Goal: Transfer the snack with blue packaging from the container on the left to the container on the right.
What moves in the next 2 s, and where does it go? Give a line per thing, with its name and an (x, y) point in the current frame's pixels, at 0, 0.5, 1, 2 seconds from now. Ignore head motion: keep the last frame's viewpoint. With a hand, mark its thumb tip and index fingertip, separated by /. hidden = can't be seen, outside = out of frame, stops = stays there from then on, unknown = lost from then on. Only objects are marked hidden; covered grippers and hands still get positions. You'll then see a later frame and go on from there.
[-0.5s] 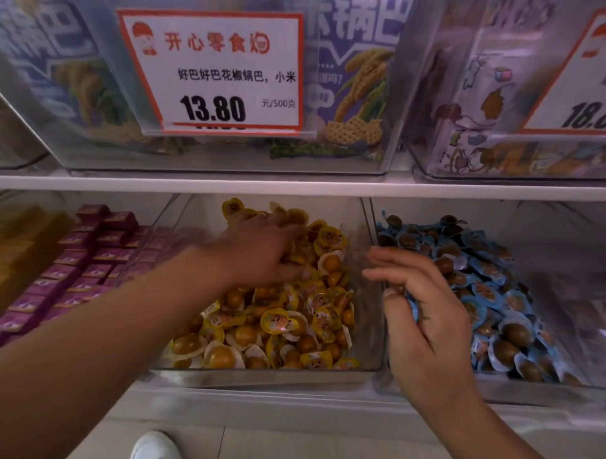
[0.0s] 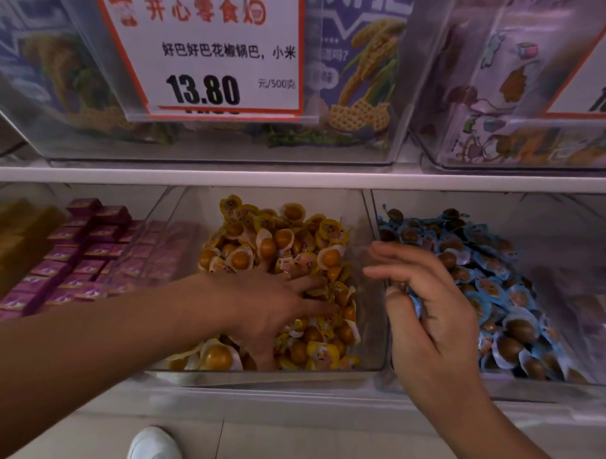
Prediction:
left hand: (277, 374)/(339, 301) (301, 252)/(313, 232) (213, 354)/(280, 281) (307, 262)/(304, 250)

